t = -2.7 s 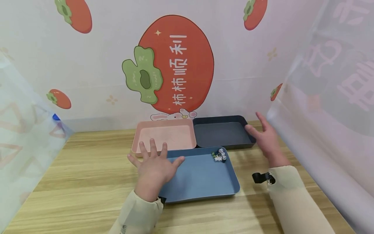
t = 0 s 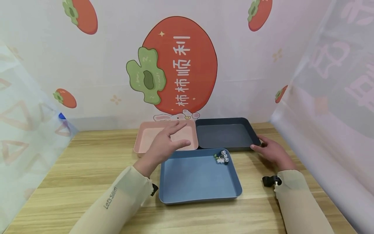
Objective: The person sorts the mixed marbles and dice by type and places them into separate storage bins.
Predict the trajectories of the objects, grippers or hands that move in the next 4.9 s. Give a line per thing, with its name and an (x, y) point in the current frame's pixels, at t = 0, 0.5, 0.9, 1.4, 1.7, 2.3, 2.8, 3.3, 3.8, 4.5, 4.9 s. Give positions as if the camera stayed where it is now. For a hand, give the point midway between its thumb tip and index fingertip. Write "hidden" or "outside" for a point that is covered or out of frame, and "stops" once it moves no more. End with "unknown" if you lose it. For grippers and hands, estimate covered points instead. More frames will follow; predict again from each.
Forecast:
small white die: (219, 161) (219, 161) (219, 161) (219, 161) (219, 161) (219, 161) (217, 162) (216, 164) (215, 164) (217, 161) (213, 151)
left hand: (189, 132) (209, 142) (215, 149) (217, 159) (218, 160) (219, 163) (217, 164) (216, 165) (215, 166) (218, 162) (214, 152)

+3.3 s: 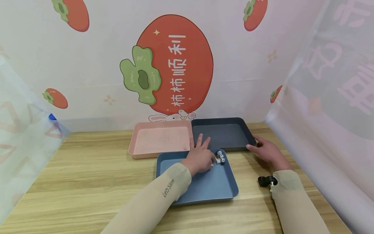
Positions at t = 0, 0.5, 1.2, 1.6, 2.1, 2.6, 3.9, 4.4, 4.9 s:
small white die: (212, 164) (211, 164) (214, 162) (209, 152) (185, 129) (167, 122) (155, 135) stops
left hand: (212, 166) (211, 166) (215, 163) (210, 153) (186, 130) (167, 123) (153, 119) (155, 119) (174, 117)

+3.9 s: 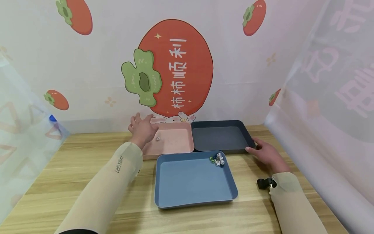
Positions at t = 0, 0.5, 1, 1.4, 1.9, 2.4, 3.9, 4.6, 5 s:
left hand: (153, 120) (155, 121) (174, 119) (201, 140) (211, 156) (219, 161) (225, 162) (226, 163) (222, 159)

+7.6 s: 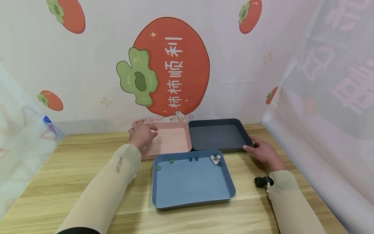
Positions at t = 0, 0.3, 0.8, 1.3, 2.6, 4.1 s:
left hand: (156, 133) (155, 132) (156, 132) (161, 149) (158, 164) (178, 163)

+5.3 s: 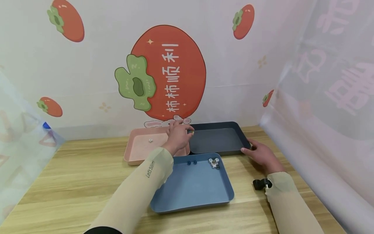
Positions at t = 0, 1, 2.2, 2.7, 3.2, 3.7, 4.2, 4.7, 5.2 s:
green glass marble: (192, 133) (209, 132) stops
left hand: (194, 133) (190, 131) (176, 141) (162, 165) (157, 170) (156, 169) (158, 165) (159, 171) (169, 178)

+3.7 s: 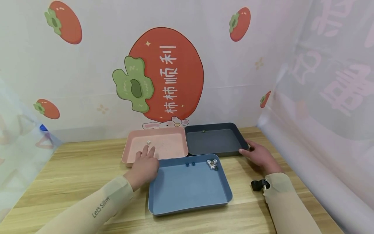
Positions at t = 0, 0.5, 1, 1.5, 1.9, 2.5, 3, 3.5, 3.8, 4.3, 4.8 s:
green glass marble: hidden hidden hidden hidden hidden (192, 147) (192, 136) (193, 138) (194, 138) (200, 137) (200, 137)
left hand: (155, 170) (156, 166) (157, 172) (167, 179) (178, 180) (193, 148) (192, 138) (193, 140) (193, 140) (189, 134) (189, 136)

